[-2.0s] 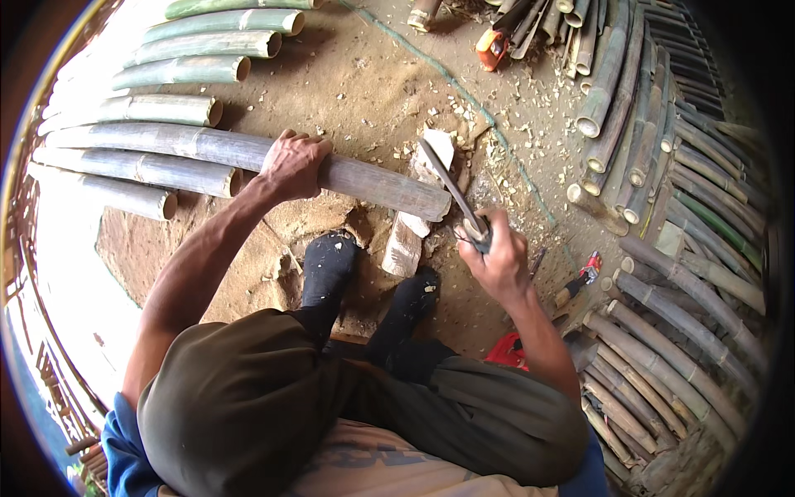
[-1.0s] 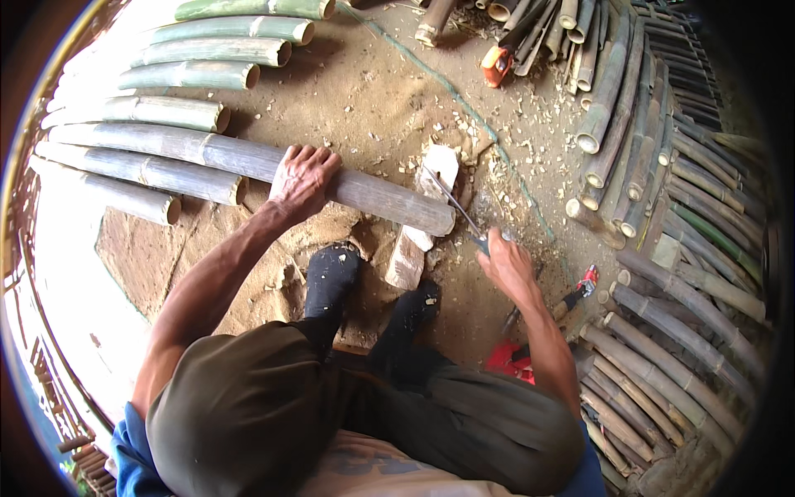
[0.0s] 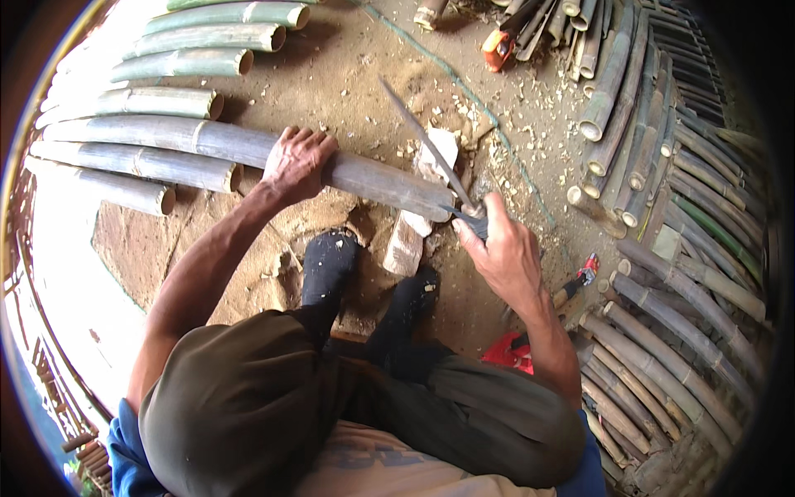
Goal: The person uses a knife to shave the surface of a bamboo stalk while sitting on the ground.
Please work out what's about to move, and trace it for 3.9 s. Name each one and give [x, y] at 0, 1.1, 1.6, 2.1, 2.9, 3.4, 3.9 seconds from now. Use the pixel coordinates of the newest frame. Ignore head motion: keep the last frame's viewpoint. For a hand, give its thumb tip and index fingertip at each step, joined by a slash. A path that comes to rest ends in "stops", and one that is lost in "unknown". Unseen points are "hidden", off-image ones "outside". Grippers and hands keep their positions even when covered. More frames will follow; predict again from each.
large knife with dark handle: [437, 159] [462, 206] [457, 198] [457, 189] [475, 206] [472, 212] [500, 193]
purplish-brown bamboo pole: [242, 144] [247, 147] [240, 147] [242, 151] [246, 146] [248, 147] [197, 145]
left hand: [325, 165]/[326, 150] [322, 178]/[331, 160] [324, 172]/[331, 156] [329, 171]/[330, 155] [331, 177]/[339, 147] [332, 167]/[337, 153] [426, 217]/[453, 198]
right hand: [465, 224]/[484, 212] [469, 235]/[484, 229] [476, 229]/[491, 219] [479, 237]/[493, 226] [493, 245]/[506, 238] [489, 248]/[500, 240] [487, 227]/[507, 216]

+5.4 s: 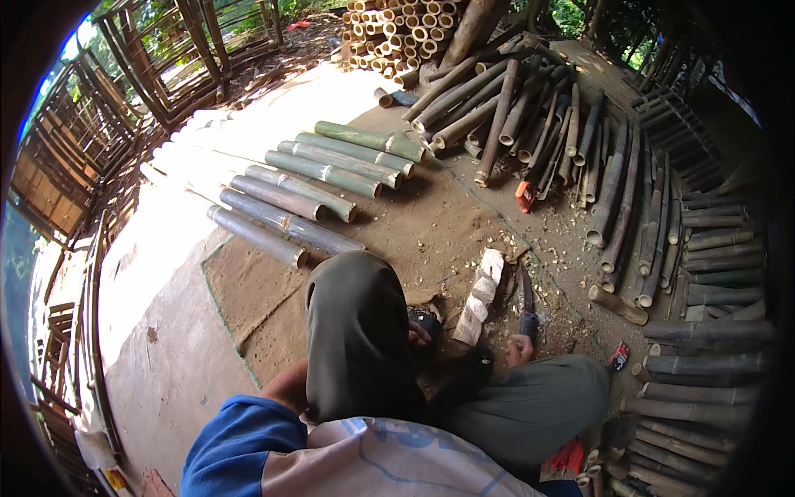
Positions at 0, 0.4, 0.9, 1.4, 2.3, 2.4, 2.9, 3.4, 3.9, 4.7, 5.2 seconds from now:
blackish bamboo pole: hidden hidden [611, 218] [611, 218] [610, 224] [614, 223] [624, 229] [618, 220] stops
dark brown bamboo pole: [627, 199] [627, 199] [627, 199] [627, 199] [627, 199] [627, 199] [627, 199] [627, 199] [615, 209] [618, 201] [611, 212]
pale purple-grey bamboo pole: [611, 180] [611, 180] [611, 180] [611, 180] [611, 180] [611, 180] [611, 180] [611, 180] [611, 180] [611, 180] [597, 195]
left hand: [423, 338]/[425, 328] [324, 379]/[319, 366] [323, 361]/[318, 351] [409, 244]/[412, 233] [506, 332]/[518, 289] stops
right hand: [507, 341]/[515, 334] [451, 389]/[448, 389] [455, 406]/[452, 406] [461, 390]/[458, 393] [564, 281]/[583, 283] [563, 281]/[586, 282] [606, 287]/[597, 287] [592, 276]/[604, 270] [569, 253]/[574, 250] [581, 249]/[576, 248] [568, 242]/[556, 255]

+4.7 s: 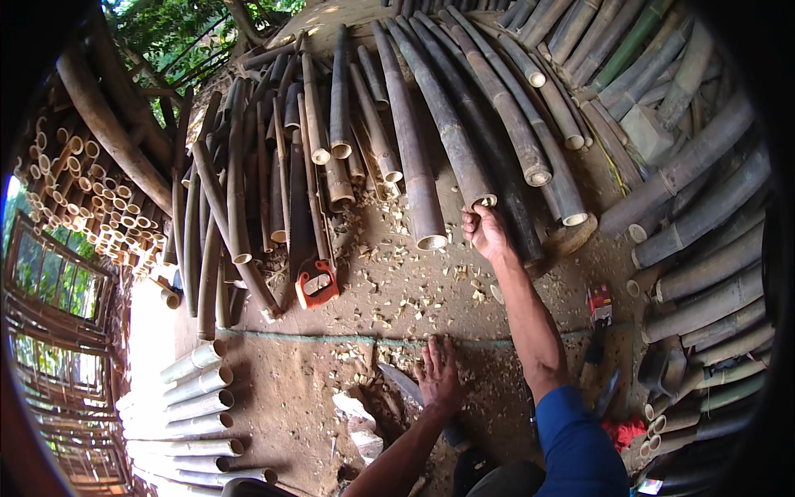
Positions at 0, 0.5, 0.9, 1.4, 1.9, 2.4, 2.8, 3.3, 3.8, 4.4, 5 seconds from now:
long grey bamboo pole: [429, 143] [429, 143] [429, 143] [411, 114] [420, 111] [412, 133] [437, 142] [458, 231] [487, 358] [671, 435] hidden
pale purple-grey bamboo pole: [407, 137] [406, 137] [409, 127] [383, 116] stops
left hand: [471, 385]/[443, 339] [467, 386]/[438, 340] [468, 388]/[441, 341] [466, 386]/[440, 341] [471, 385]/[444, 340] [471, 385]/[444, 339] [475, 379]/[445, 335] [483, 375]/[460, 331] [539, 380]/[536, 374] outside/[618, 461] outside
right hand: [470, 203]/[462, 209] [442, 223]/[449, 238] [452, 206]/[422, 229] [410, 202]/[434, 191] [440, 224]/[460, 202] [445, 223]/[457, 220] [508, 252]/[479, 263] [524, 416]/[529, 393] outside/[593, 494] outside/[596, 478] [538, 452]/[572, 428]

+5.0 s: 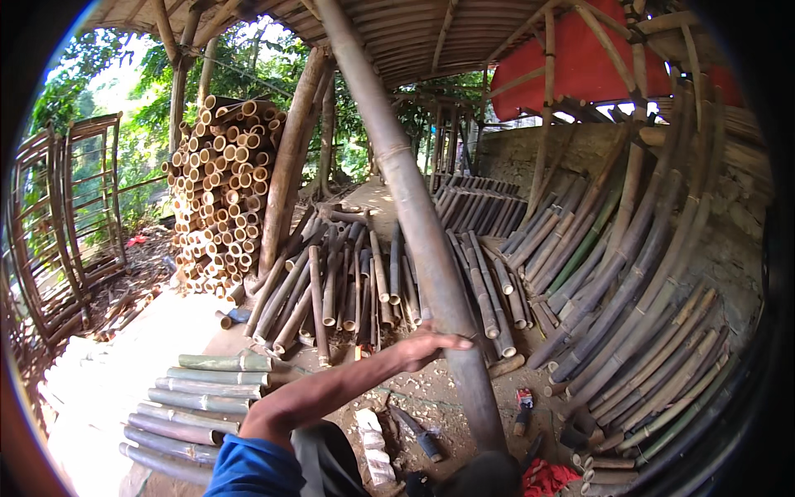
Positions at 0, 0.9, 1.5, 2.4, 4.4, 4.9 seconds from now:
large knife with dark handle: [417, 432] [417, 432] [417, 432] [425, 426] [412, 411] [386, 410]
long grey bamboo pole: [425, 236] [289, 438] [250, 435] [269, 440] [263, 430] [259, 436]
left hand: [463, 339]/[461, 320] [266, 415]/[268, 429] [330, 446]/[327, 427] [387, 423]/[361, 408] [320, 451]/[324, 438] [320, 460]/[324, 447]
right hand: [490, 460]/[510, 437] [484, 431]/[480, 405] [379, 436]/[377, 419] [432, 445]/[433, 444] [419, 423]/[426, 415] [407, 425]/[409, 416]

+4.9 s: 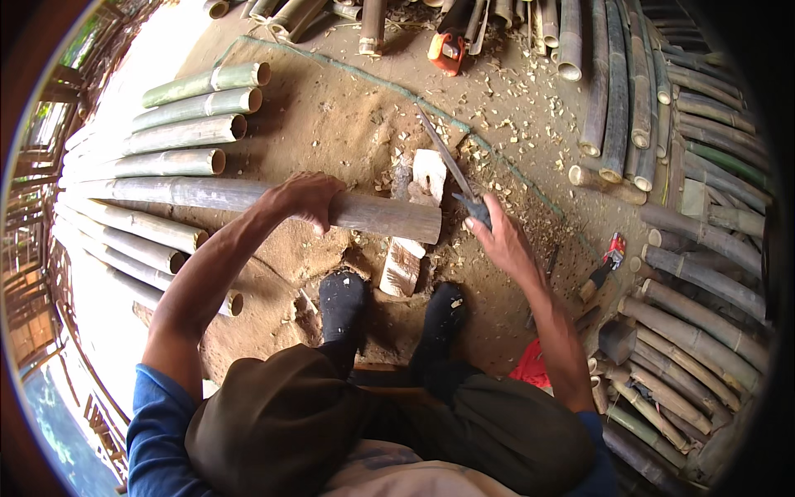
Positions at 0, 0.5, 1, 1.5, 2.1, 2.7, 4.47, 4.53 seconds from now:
large knife with dark handle: [453, 171] [437, 215] [379, 198] [378, 202] [429, 224] [348, 190] [385, 227] [438, 224]
left hand: [323, 232]/[334, 206] [321, 230]/[329, 203] [321, 229]/[328, 204] [321, 220]/[326, 197] [332, 210]/[336, 192] [317, 235]/[325, 201] [333, 194]/[328, 183] [337, 185]/[334, 173]
right hand: [475, 220]/[484, 202] [469, 245]/[479, 230] [457, 247]/[470, 232] [461, 249]/[476, 232] [475, 243]/[485, 231] [453, 237]/[472, 224] [468, 243]/[481, 227] [486, 240]/[496, 224]

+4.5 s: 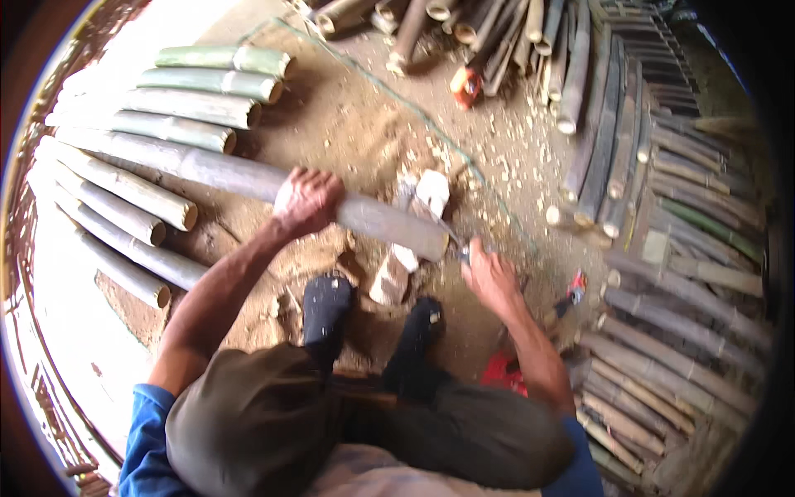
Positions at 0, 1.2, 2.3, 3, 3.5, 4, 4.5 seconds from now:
large knife with dark handle: [452, 236] [423, 193] [460, 240] [444, 237] [464, 237] [450, 232] [446, 205]
left hand: [333, 191]/[332, 179] [312, 230]/[322, 203] [322, 222]/[328, 201] [327, 204]/[330, 191] [333, 200]/[335, 189] [319, 222]/[331, 186] [301, 230]/[309, 203]
right hand: [466, 260]/[477, 246] [451, 248]/[467, 234] [473, 263]/[485, 254] [462, 268]/[473, 259] [481, 259]/[491, 249] [468, 273]/[481, 263] [461, 264]/[477, 252]

